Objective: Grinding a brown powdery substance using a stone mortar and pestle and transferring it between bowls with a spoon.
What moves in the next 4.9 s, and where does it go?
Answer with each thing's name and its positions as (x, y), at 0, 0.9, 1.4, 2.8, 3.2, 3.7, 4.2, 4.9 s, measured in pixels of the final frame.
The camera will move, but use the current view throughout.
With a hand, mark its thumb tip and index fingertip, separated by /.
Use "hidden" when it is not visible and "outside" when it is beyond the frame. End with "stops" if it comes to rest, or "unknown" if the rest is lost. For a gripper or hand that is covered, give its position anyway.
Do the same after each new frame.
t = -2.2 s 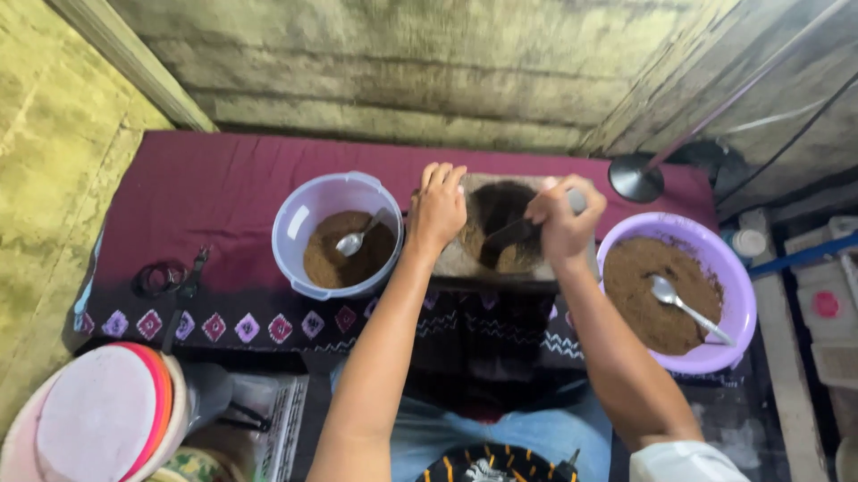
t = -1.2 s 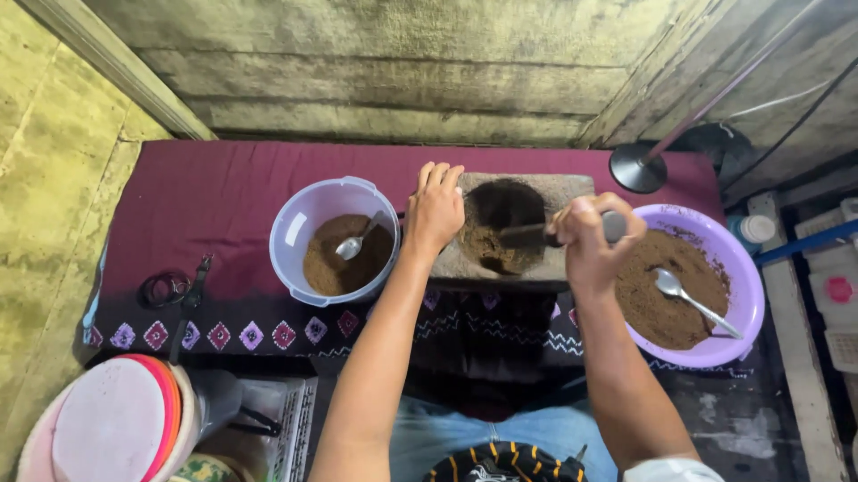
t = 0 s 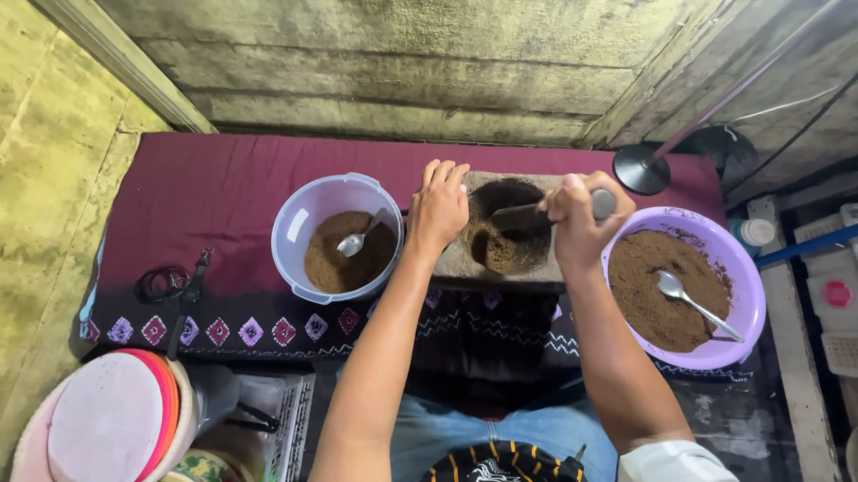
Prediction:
dark stone pestle: (543, 213) (532, 220) (535, 228) (549, 224) (544, 228) (560, 227) (551, 228) (543, 233)
left hand: (459, 191)/(467, 170) (459, 191)/(468, 170) (466, 192)/(467, 169) (466, 193)/(463, 169) (467, 195)/(464, 170) (466, 194)/(463, 170) (465, 195)/(464, 170) (454, 183)/(444, 166)
right hand: (564, 176)/(563, 207) (546, 178)/(544, 211) (550, 187)/(549, 219) (576, 183)/(577, 214) (563, 187)/(563, 221) (589, 187)/(585, 220) (591, 184)/(585, 217) (556, 189)/(555, 213)

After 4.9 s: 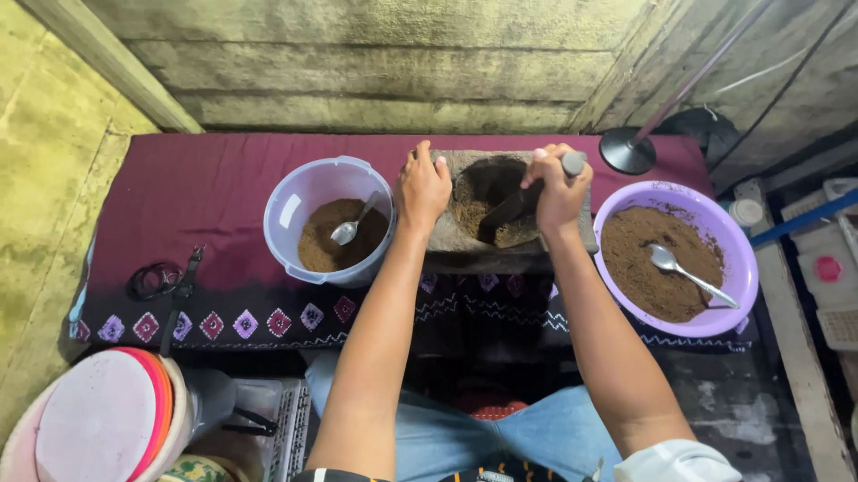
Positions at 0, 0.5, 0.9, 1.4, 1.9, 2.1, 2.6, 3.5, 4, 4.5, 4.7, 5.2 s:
dark stone pestle: (527, 195) (564, 195) (546, 183) (540, 186) (539, 188) (525, 192) (536, 174) (480, 187) (495, 184) (494, 175) (496, 150) (485, 175)
left hand: (439, 161)/(429, 146) (436, 161)/(428, 144) (436, 161)/(430, 145) (436, 159)/(429, 145) (437, 159)/(431, 143) (437, 159)/(431, 143) (437, 160)/(431, 143) (489, 129)/(489, 166) (523, 142)/(514, 175) (515, 129)/(511, 164) (513, 106)/(508, 147) (505, 136)/(492, 177)
right hand: (537, 151)/(538, 175) (607, 157)/(603, 187) (574, 144)/(573, 177) (568, 145)/(570, 177) (552, 153)/(555, 182) (536, 147)/(539, 178) (555, 132)/(556, 162) (541, 200)/(548, 165) stops

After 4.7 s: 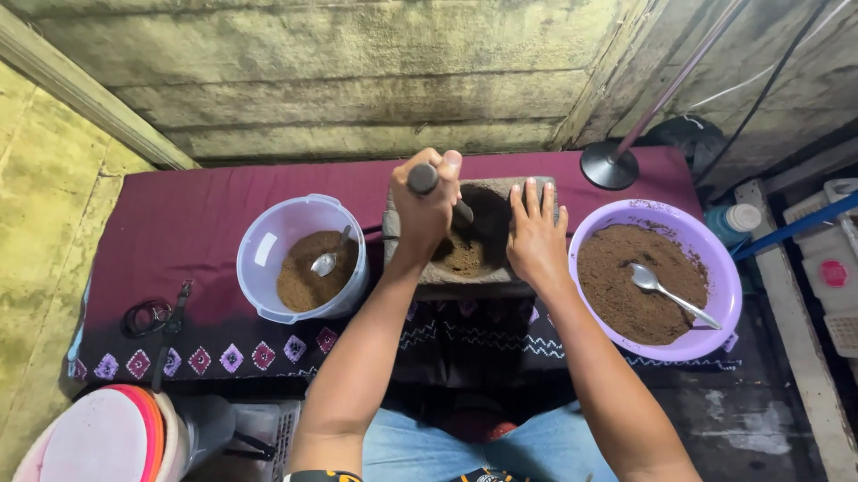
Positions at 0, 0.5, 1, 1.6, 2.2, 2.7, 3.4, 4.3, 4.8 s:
dark stone pestle: (442, 195) (427, 225) (445, 220) (468, 227) (440, 225) (434, 215) (443, 190) (436, 203) (438, 223)
left hand: (456, 152)/(455, 192) (444, 186)/(435, 226) (455, 182)/(456, 220) (497, 200)/(484, 227) (451, 186)/(450, 221) (443, 171)/(444, 205) (447, 141)/(448, 178) (447, 163)/(444, 199) (444, 182)/(444, 218)
right hand: (516, 228)/(515, 189) (516, 230)/(515, 190) (517, 232)/(516, 191) (516, 233)/(514, 190) (515, 233)/(514, 190) (512, 227)/(515, 190) (503, 209)/(513, 192) (496, 212)/(514, 191) (496, 213)/(514, 191)

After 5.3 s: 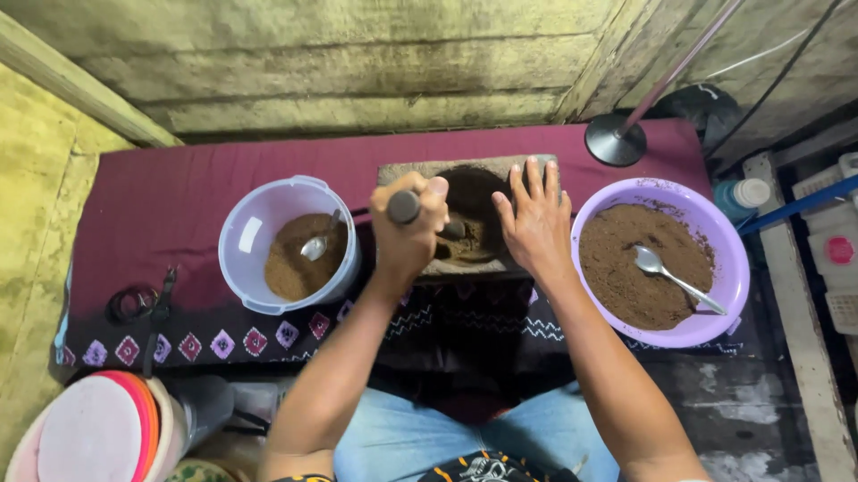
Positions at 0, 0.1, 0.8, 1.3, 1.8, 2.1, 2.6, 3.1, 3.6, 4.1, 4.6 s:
dark stone pestle: (429, 218) (414, 222) (434, 206) (442, 205) (434, 201) (422, 232) (437, 203) (441, 195) (429, 227) (445, 222) (467, 212)
left hand: (444, 179)/(437, 222) (434, 187)/(421, 231) (447, 157)/(444, 196) (464, 159)/(463, 194) (449, 151)/(450, 187) (440, 193)/(432, 230) (447, 157)/(446, 195) (450, 147)/(453, 182) (439, 188)/(437, 225) (466, 190)/(465, 220) (496, 179)/(484, 211)

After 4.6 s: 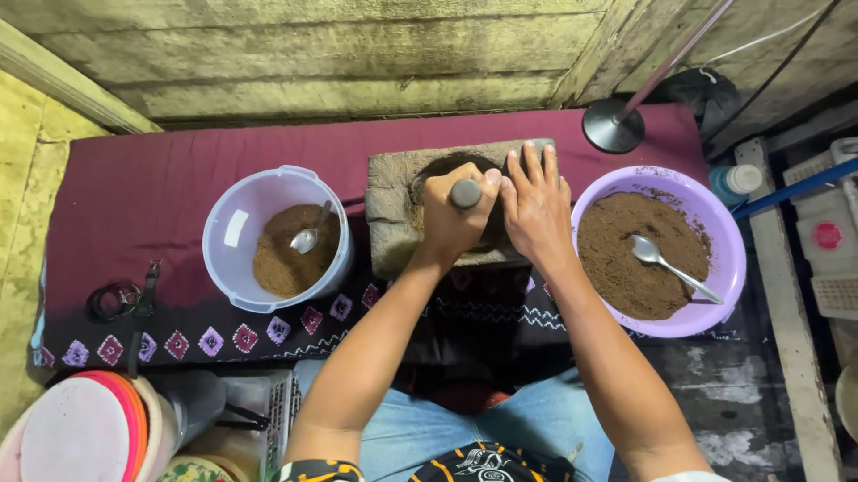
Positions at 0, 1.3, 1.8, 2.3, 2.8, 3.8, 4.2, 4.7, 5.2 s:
dark stone pestle: (468, 206) (435, 186) (452, 172) (433, 172) (437, 213) (420, 226) (429, 212) (431, 216) (445, 196)
left hand: (499, 171)/(486, 205) (454, 143)/(454, 187) (469, 118)/(468, 162) (456, 119)/(448, 158) (464, 170)/(455, 216) (450, 198)/(436, 239) (452, 188)/(438, 228) (464, 196)/(443, 236) (477, 169)/(460, 205)

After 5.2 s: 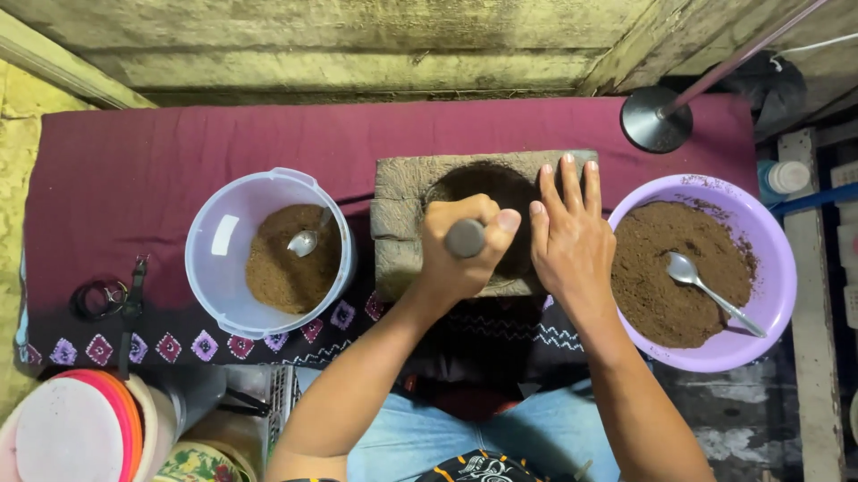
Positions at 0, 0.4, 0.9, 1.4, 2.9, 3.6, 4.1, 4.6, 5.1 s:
dark stone pestle: (469, 238) (463, 217) (458, 217) (464, 214) (481, 248) (453, 240) (447, 244) (456, 240) (439, 234)
left hand: (511, 209)/(487, 250) (512, 171)/(494, 221) (501, 174)/(478, 223) (502, 170)/(484, 215) (524, 218)/(501, 255) (492, 196)/(473, 249) (479, 202)/(469, 249) (494, 199)/(482, 245) (474, 188)/(460, 239)

